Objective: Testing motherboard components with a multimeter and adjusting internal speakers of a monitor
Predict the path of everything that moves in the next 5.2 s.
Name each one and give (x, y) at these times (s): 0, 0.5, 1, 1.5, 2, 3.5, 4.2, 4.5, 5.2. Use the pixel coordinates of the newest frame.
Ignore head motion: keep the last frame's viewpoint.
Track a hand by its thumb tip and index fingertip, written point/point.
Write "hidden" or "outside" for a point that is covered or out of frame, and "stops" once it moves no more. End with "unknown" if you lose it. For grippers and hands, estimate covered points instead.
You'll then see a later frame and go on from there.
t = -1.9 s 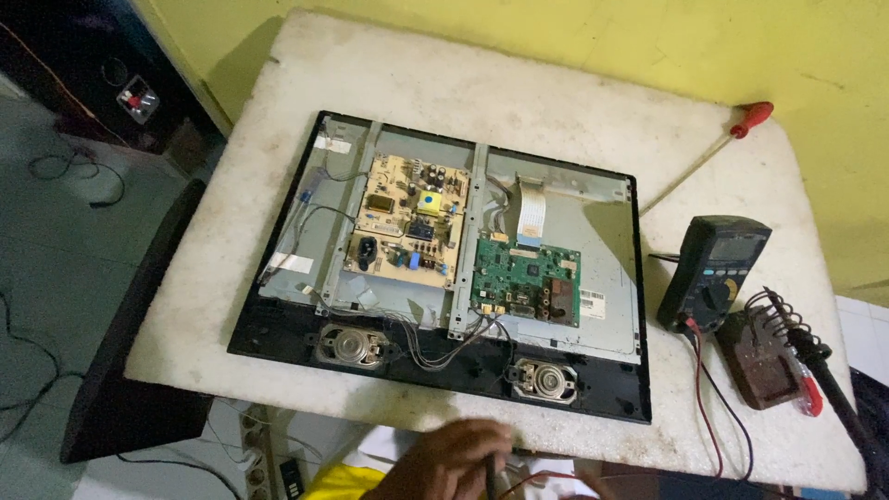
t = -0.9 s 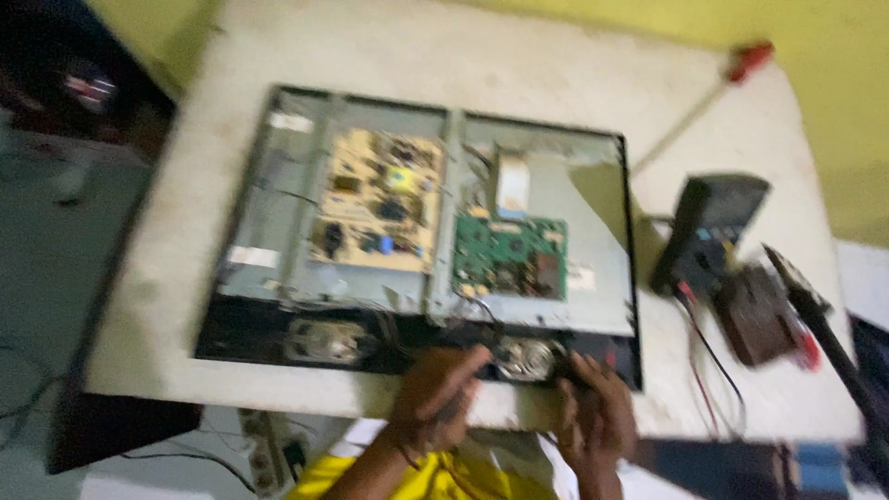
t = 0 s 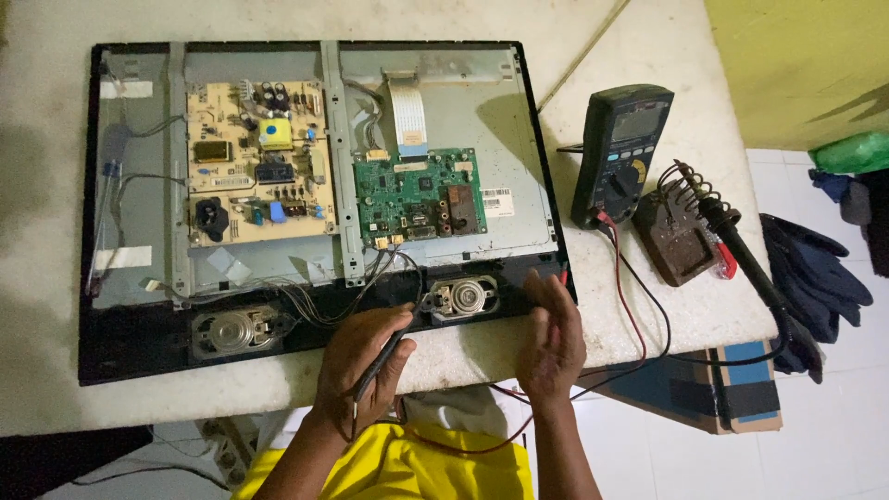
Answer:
red multimeter probe: (557, 312) (511, 317) (495, 329) (490, 319) (510, 325) (633, 229) (574, 302) (566, 296) (539, 303)
left hand: (405, 347)/(409, 318) (408, 348)/(414, 325) (414, 350)/(418, 330) (419, 352)/(423, 330) (407, 337)/(408, 320) (419, 352)/(424, 329) stops
right hand: (527, 315)/(551, 280) (504, 313)/(513, 306) (474, 320)/(485, 320) (473, 318)/(480, 318) (501, 322)/(497, 311) (568, 217)/(632, 216) (557, 285)/(558, 262) (554, 286)/(551, 263) (519, 302)/(526, 291)

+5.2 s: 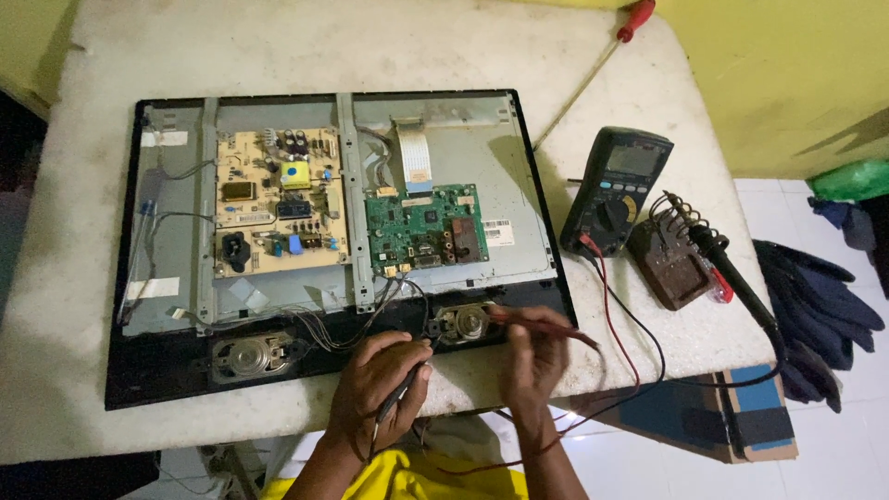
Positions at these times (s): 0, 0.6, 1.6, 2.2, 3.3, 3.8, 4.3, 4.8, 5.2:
red multimeter probe: (539, 326) (498, 334) (496, 333) (502, 333) (499, 333) (616, 277) (615, 254) (615, 259) (592, 293)
right hand: (520, 326)/(527, 315) (480, 332)/(478, 323) (476, 333)/(465, 320) (490, 327)/(474, 316) (484, 328)/(466, 317) (612, 253)/(610, 240) (609, 213)/(602, 230) (605, 220)/(620, 224) (595, 283)/(591, 267)

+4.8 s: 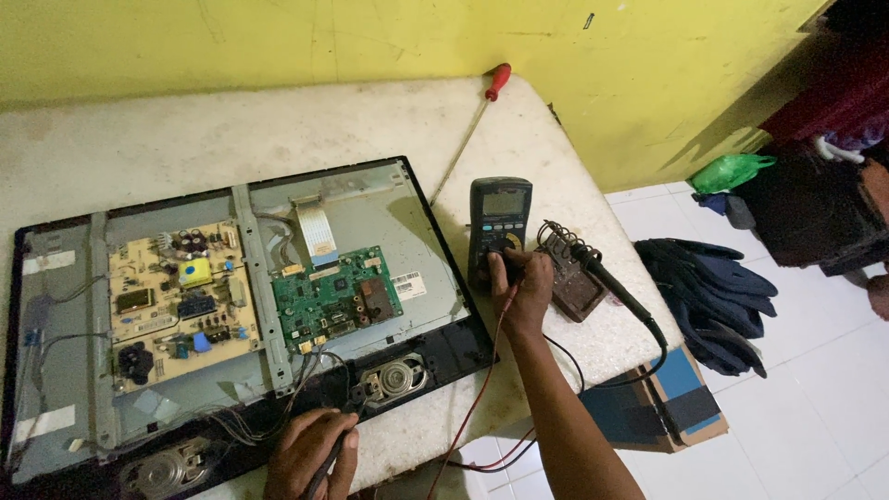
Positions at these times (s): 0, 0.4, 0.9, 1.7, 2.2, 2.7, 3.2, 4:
red multimeter probe: (513, 290) (491, 327) (422, 399) (404, 398) stops
right hand: (496, 257)/(510, 258) (492, 317)/(484, 304) (396, 401)/(409, 392) (389, 396)/(396, 391) stops

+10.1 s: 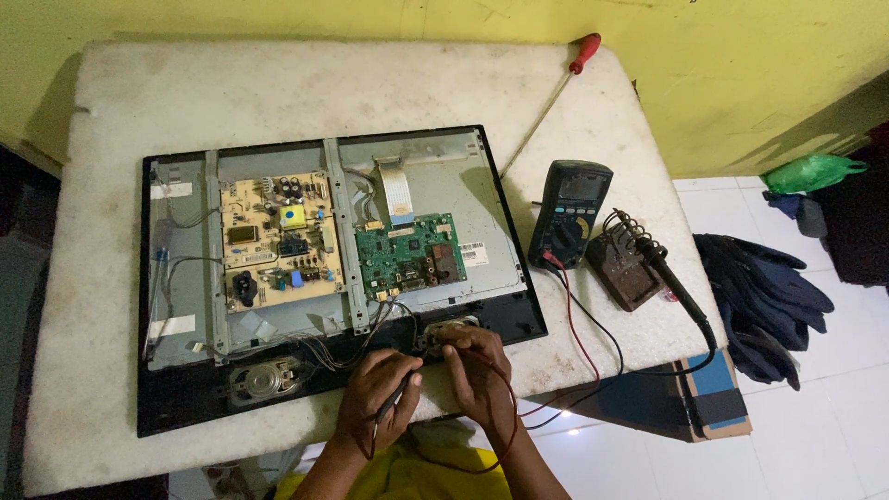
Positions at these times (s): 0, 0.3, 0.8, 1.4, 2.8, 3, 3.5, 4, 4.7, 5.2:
black multimeter probe: (393, 396) (394, 395) (385, 400) (270, 456) (255, 453) stops
red multimeter probe: (472, 354) (471, 354) (490, 367) (458, 403) (334, 356) (336, 355) stops
left hand: (415, 378)/(419, 361) (415, 379)/(421, 361) (404, 388)/(411, 369) (283, 452)/(284, 423) (276, 419)/(278, 409) stops
right hand: (452, 350)/(456, 344) (454, 349)/(455, 341) (482, 362)/(484, 354) (450, 391)/(440, 371) (316, 364)/(329, 351) stops

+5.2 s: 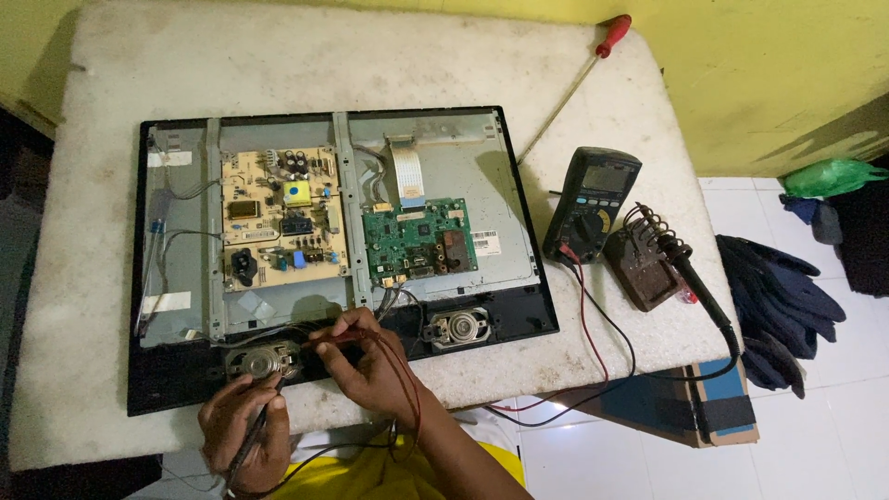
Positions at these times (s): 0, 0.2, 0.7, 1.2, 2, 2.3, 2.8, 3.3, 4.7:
right hand: (321, 345)/(334, 334) (322, 344)/(335, 333) (323, 342)/(335, 331) (322, 344)/(336, 330) (317, 345)/(317, 342) (316, 342)/(329, 332) (315, 341)/(327, 332) (310, 344)/(315, 339) (315, 346)/(327, 331)

